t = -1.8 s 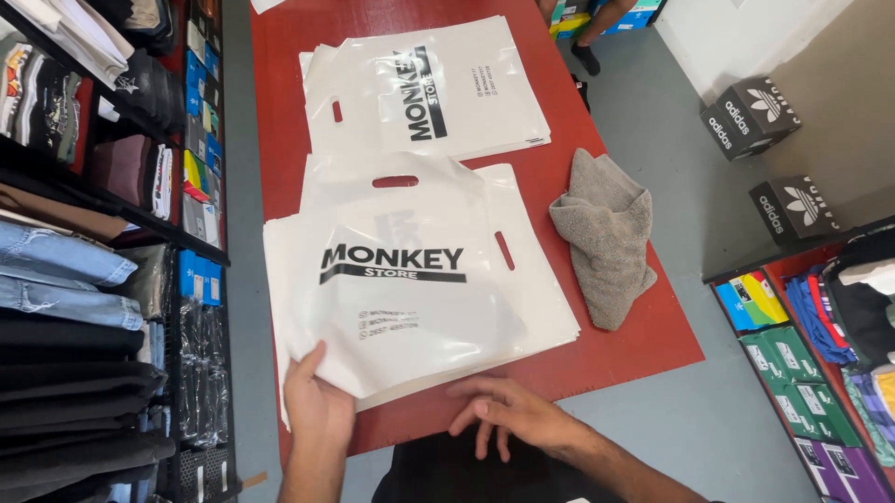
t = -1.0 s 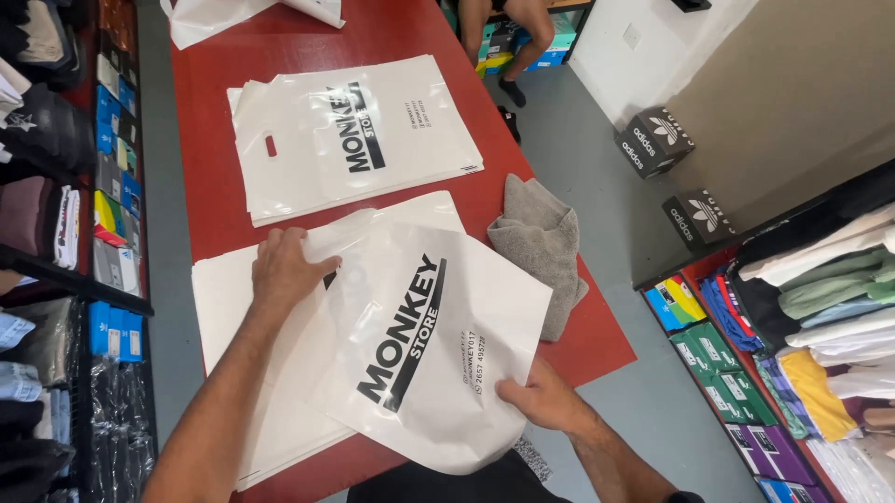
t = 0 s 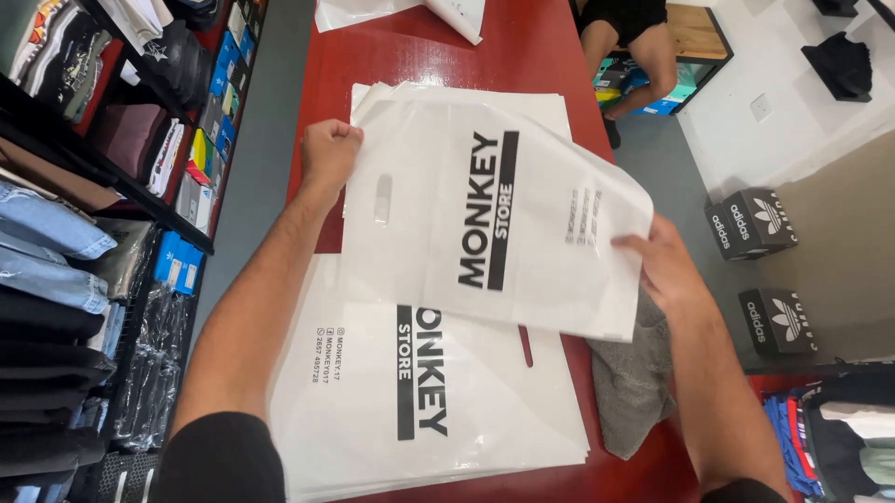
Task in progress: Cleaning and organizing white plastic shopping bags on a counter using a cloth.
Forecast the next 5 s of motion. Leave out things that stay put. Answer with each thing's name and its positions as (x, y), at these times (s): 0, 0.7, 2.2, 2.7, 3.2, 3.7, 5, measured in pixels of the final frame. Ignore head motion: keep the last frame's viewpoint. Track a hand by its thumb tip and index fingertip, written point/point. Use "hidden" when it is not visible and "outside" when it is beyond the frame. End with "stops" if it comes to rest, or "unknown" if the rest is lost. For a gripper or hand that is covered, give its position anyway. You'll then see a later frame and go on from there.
gray cloth: (629, 384) (629, 384) (629, 384) (629, 384) (629, 384) (629, 384) (456, 294)
white Monkey Store plastic bag: (489, 212) (468, 156) stops
left hand: (358, 134)/(361, 137) (358, 97)/(362, 103) (397, 153)/(354, 118) (388, 238)/(368, 165) (386, 234)/(361, 175) (371, 237)/(344, 175) (275, 360)/(263, 309)
right hand: (607, 247)/(607, 216) (572, 145)/(569, 130) (580, 173)/(576, 184) (578, 178)/(580, 181) (587, 172)/(580, 186) (630, 143)/(641, 132) (457, 321)/(449, 284)

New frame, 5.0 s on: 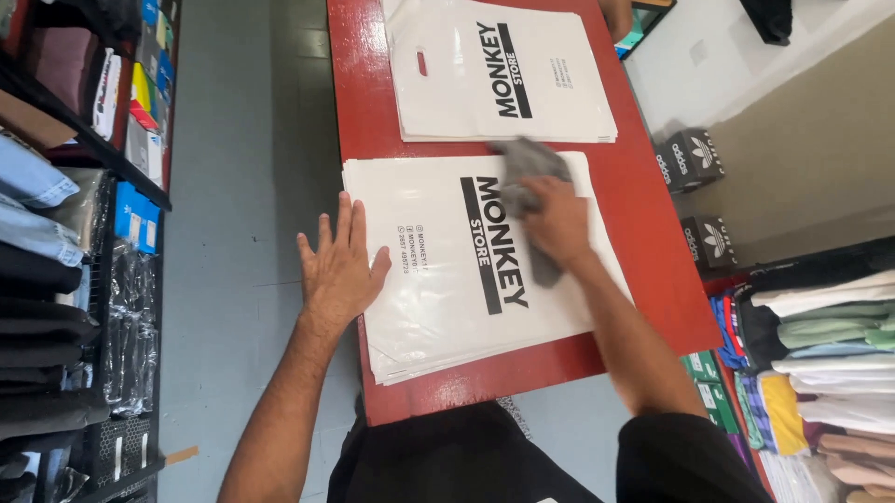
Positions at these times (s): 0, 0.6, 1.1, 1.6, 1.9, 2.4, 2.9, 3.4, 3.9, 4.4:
gray cloth: (531, 189) (469, 259) (702, 198) (708, 208) stops
white Monkey Store plastic bag: (482, 258) (482, 258) (482, 258) (482, 258) (482, 258) (487, 247) (486, 246) (480, 245) (499, 244) (547, 286)
left hand: (385, 252)/(360, 207) (393, 254)/(367, 207) (408, 259)/(378, 215) (399, 370)/(405, 333) (415, 363)/(411, 329) (433, 345)/(431, 333) (430, 356)/(428, 356) (401, 343)/(405, 331) (437, 308)/(441, 301) (610, 379)/(605, 342)
right hand: (528, 216)/(519, 182) (474, 312)/(457, 270) (664, 234)/(682, 192) (615, 325)/(609, 291) (618, 319)/(609, 303) (633, 306)/(618, 298) (628, 305)/(620, 289) (642, 296)/(628, 289) (642, 288)/(657, 269) (621, 380)/(606, 297)

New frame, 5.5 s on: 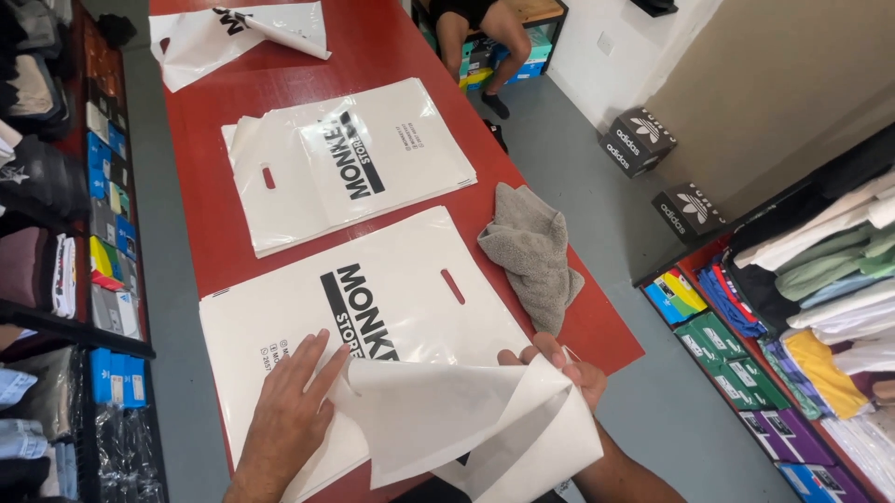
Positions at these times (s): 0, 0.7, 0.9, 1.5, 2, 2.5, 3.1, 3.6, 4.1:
white Monkey Store plastic bag: (461, 416) (420, 385) (419, 369) (403, 389) (389, 281) (351, 156) (358, 161) (353, 161) (350, 163)
left hand: (323, 398)/(347, 349) (286, 379)/(308, 403) (271, 368)/(299, 403) (268, 403)/(259, 396) (254, 294)/(249, 275) (249, 169)/(207, 132) (248, 161)/(223, 135) (256, 137)/(233, 101) (244, 139)/(235, 124)
right hand: (569, 374)/(564, 370) (570, 301)/(531, 298) (527, 323)/(524, 308) (516, 368)/(508, 333) (508, 250)/(496, 210) (436, 122)/(436, 106) (448, 139)/(451, 123) (446, 141)/(444, 126) (441, 145)/(443, 128)

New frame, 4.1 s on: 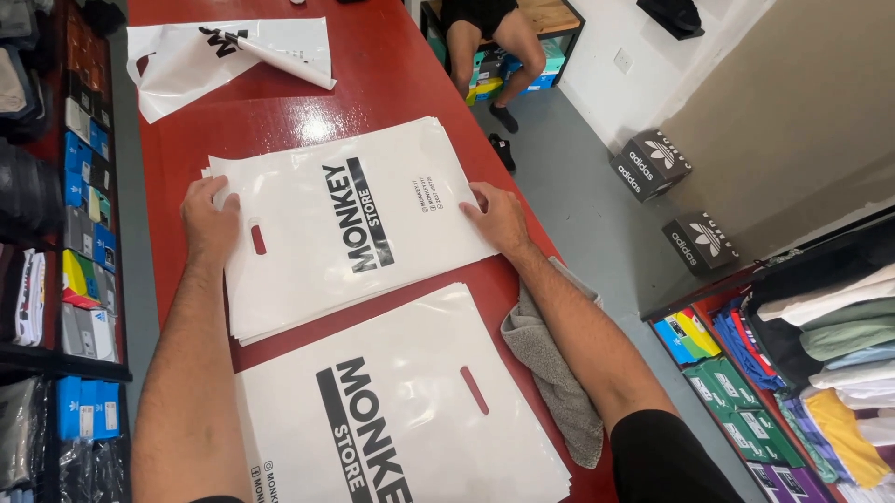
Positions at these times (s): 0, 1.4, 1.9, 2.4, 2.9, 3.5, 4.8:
left hand: (233, 195)/(222, 177) (233, 204)/(213, 177) (229, 201)/(206, 179) (227, 207)/(211, 179) (236, 207)/(239, 179) (252, 202)/(237, 180) (267, 203)/(257, 176)
right hand: (464, 208)/(467, 186) (467, 205)/(467, 185) (466, 206)/(463, 195) (468, 206)/(466, 191) (468, 206)/(463, 194) (471, 202)/(466, 185) (484, 211)/(469, 190)

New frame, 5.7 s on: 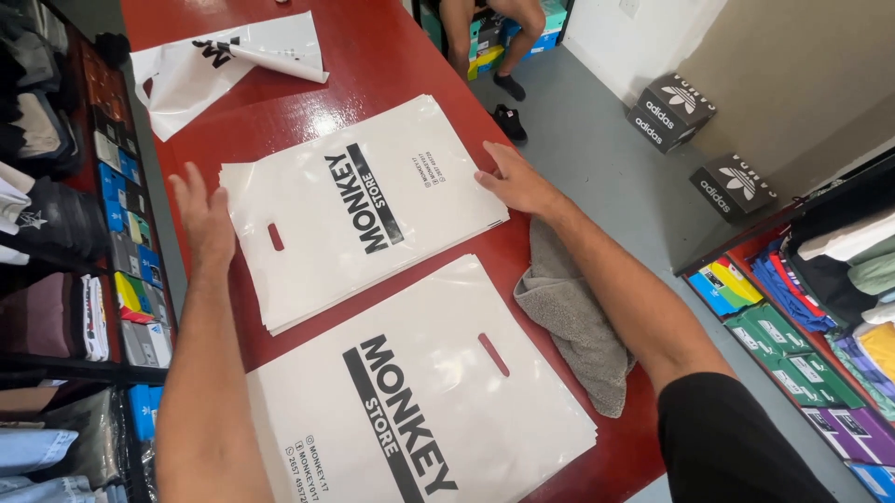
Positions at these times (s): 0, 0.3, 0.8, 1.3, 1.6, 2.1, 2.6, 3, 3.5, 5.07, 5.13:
gray cloth: (571, 314) (568, 305) (263, 411) (516, 339) outside (608, 364) (623, 367) stops
left hand: (225, 193)/(195, 168) (167, 410)/(154, 371) (270, 489)/(241, 447) (274, 489)/(239, 445) (276, 492)/(236, 449) (273, 444)/(234, 412) (281, 439)/(232, 397) (284, 430)/(243, 397) (286, 434)/(243, 397) unknown
right hand: (479, 181)/(483, 149) (550, 325)/(553, 273) (303, 440)/(242, 424) (498, 347)/(481, 308) outside/(387, 495) (578, 368)/(582, 325) (588, 370)/(595, 325) (591, 368)/(597, 323) (589, 370)/(595, 325) outside outside

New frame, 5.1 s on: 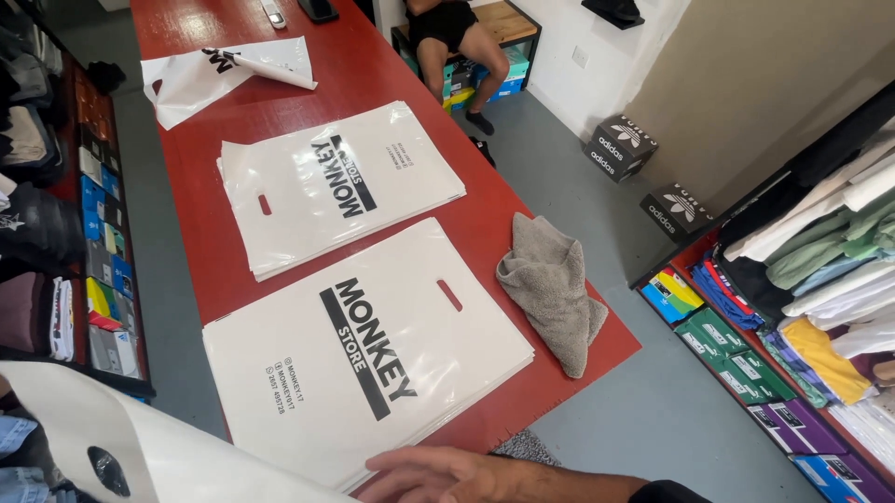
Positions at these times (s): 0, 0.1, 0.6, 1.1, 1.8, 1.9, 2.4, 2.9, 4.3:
white Monkey Store plastic bag: hidden hidden (282, 456) (430, 369) (427, 362) (424, 363) (457, 365) (434, 273) (344, 180)
right hand: (444, 495)/(369, 467) (438, 481)/(380, 458) (450, 405)/(437, 398) (535, 338)/(542, 319) (559, 344)/(590, 308) (575, 358)/(589, 327) (549, 373)/(556, 352) (523, 252)/(536, 226) (431, 145)/(431, 129)

